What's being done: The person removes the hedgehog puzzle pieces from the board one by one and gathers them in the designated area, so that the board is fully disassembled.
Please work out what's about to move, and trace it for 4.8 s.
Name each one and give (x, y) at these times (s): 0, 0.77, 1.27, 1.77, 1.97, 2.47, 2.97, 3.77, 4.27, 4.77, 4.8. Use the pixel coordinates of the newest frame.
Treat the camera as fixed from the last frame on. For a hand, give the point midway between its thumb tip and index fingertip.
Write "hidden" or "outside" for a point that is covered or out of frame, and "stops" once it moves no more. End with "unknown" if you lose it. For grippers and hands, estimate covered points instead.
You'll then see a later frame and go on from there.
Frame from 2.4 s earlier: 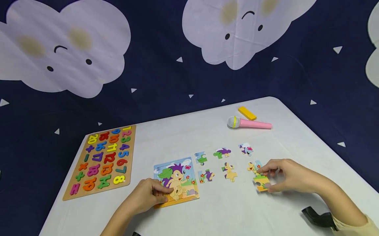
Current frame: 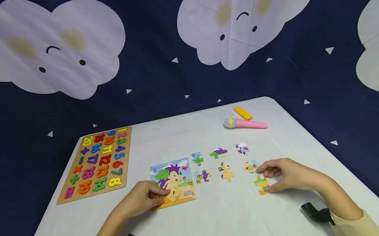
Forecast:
left hand: (168, 199) (163, 190) (157, 196) (159, 197) stops
right hand: (263, 182) (234, 173) (208, 177) (187, 186) (180, 189) (174, 190) (173, 193) (174, 198) stops

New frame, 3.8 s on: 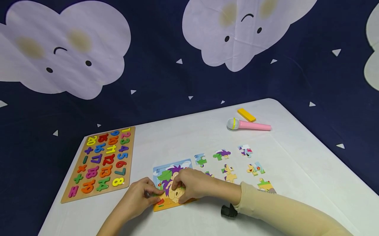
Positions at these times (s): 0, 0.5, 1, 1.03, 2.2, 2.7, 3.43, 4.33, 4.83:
puzzle piece with hedgehog belly and feet: (176, 195) (176, 195) (176, 195) (176, 195) (192, 188) (210, 184) (234, 190) (238, 193) (238, 194)
right hand: (177, 199) (177, 200) (176, 200) (176, 200) (193, 191) (211, 187) (235, 192) (238, 196) (238, 196)

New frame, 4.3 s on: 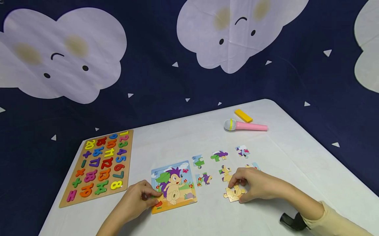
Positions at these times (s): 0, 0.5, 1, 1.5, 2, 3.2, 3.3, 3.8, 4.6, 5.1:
corner puzzle piece with red apples: (159, 203) (159, 203) (159, 203) (159, 203) (159, 203) (159, 202) (159, 202) (160, 202) (165, 199) (180, 195)
left hand: (160, 200) (160, 200) (160, 200) (156, 190) (157, 193) (156, 194) unknown
right hand: (235, 196) (235, 196) (226, 189) (199, 186) (179, 189) (163, 199) (163, 199) (163, 200) (168, 197) (183, 192)

